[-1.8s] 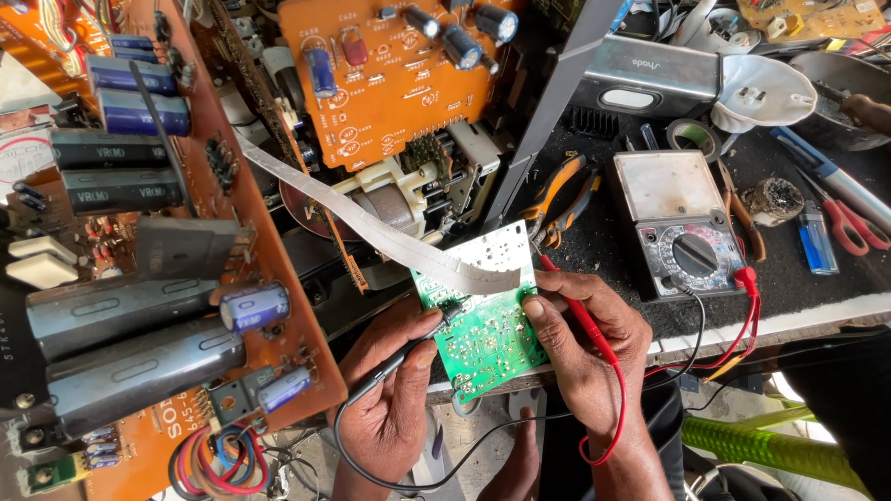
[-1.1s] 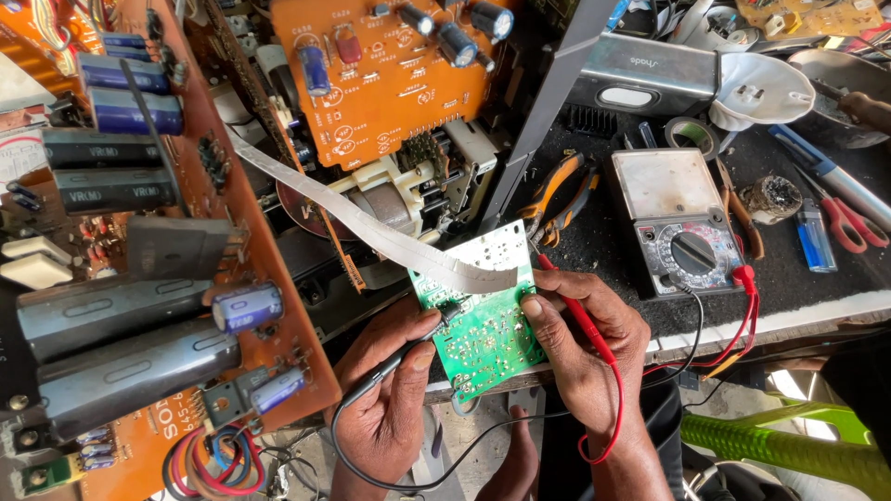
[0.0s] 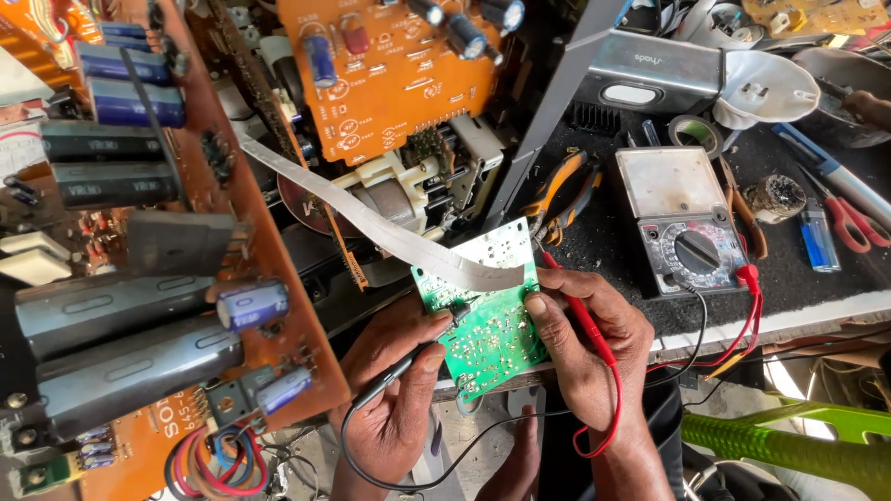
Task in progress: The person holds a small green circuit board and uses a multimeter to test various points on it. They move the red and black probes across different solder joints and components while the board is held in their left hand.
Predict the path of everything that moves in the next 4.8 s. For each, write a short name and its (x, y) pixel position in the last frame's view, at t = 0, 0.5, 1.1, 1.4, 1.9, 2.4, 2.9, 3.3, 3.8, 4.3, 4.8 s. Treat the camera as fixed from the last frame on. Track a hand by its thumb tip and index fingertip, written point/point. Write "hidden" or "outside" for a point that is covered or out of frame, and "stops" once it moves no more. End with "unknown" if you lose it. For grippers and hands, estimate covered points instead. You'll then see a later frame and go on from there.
small green circuit board: (482, 308) (482, 307) (484, 307) (483, 307) (486, 307) (491, 302) (486, 305) (485, 309) (492, 313) (479, 353) (499, 305)
black multimeter probe: (402, 363) (405, 364) (405, 362) (403, 360) (405, 362) (401, 370) (384, 426) (381, 437) (382, 435) (383, 437) (394, 429)
left hand: (430, 354)/(445, 320) (433, 350)/(444, 319) (431, 350)/(446, 318) (431, 350)/(443, 320) (433, 351)/(447, 320) (428, 358)/(448, 324) (415, 412)/(424, 378) (416, 422)/(429, 384) (422, 423)/(431, 389) (419, 427)/(426, 381) (434, 411)/(422, 374)

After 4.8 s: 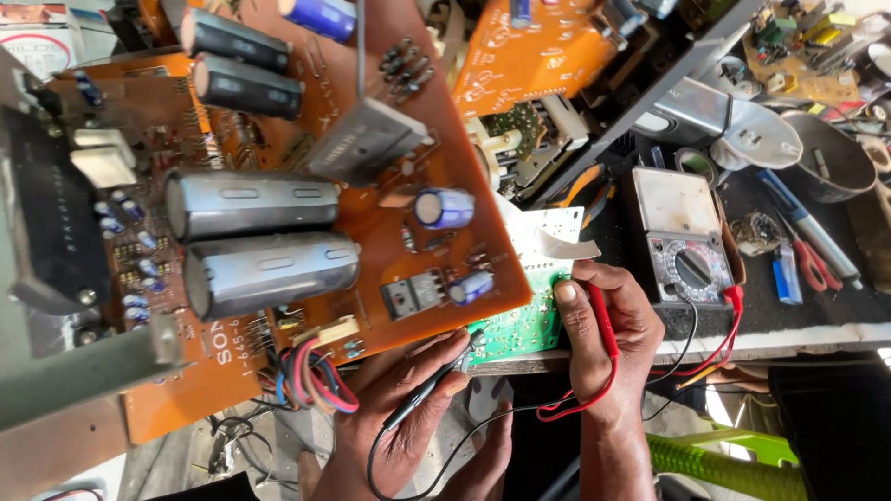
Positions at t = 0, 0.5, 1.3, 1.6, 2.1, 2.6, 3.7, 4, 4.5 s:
red multimeter probe: (599, 303) (599, 302) (599, 303) (598, 301) (611, 298) (659, 351) (731, 269) (748, 268) (678, 274)
analog multimeter with open lid: (684, 239) (684, 239) (684, 239) (684, 239) (684, 239) (684, 239) (687, 241) (697, 237) (637, 239)
right hand: (564, 288)/(572, 277) (563, 289)/(572, 280) (562, 291)/(571, 282) (562, 290)/(571, 281) (576, 285)/(586, 273) (648, 355)/(661, 310) (649, 256)/(750, 221) (654, 269)/(769, 218) (586, 289)/(677, 224)

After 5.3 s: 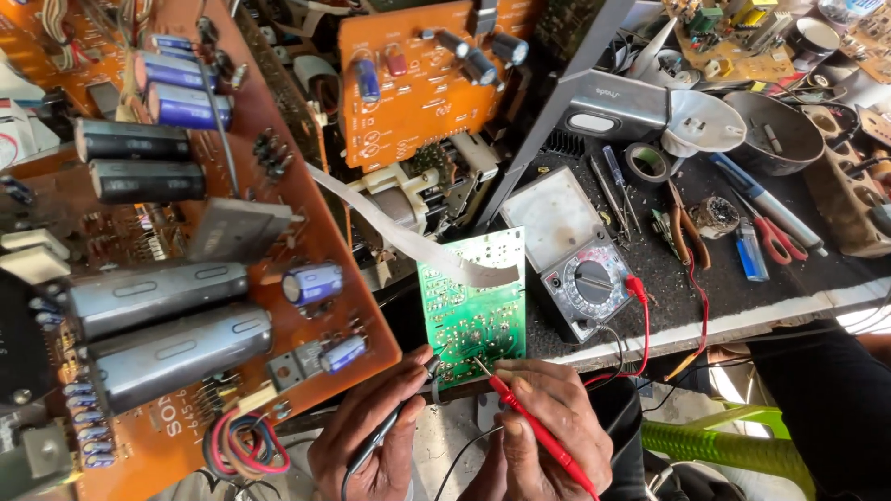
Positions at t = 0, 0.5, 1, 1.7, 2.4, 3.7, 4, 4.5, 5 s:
red multimeter probe: (540, 431) (527, 410) (527, 411) (526, 419) (516, 413) (516, 412) (515, 412) (521, 408) (525, 408)
right hand: (507, 419)/(512, 384) (496, 392)/(492, 380) (502, 392)/(500, 381) (497, 399)/(496, 388) (485, 394)/(485, 380) (488, 390)/(484, 381) (487, 391)/(484, 382) (492, 390)/(490, 382) (496, 395)/(492, 383)

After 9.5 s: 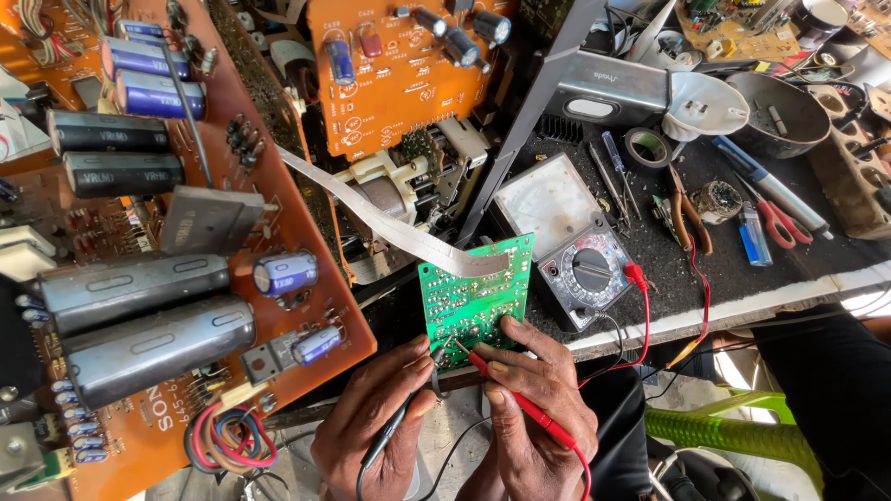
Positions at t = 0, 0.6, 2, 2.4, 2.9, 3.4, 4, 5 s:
red multimeter probe: (521, 398) (518, 399) (518, 398) (521, 398) (518, 398) (517, 399) (517, 399) (557, 390)
right hand: (492, 389)/(487, 374) (490, 389)/(485, 374) (489, 387)/(484, 372) (493, 386)/(487, 374) (488, 385)/(483, 372) (486, 386)/(483, 374) (487, 386)/(482, 374) (540, 390)/(529, 366)

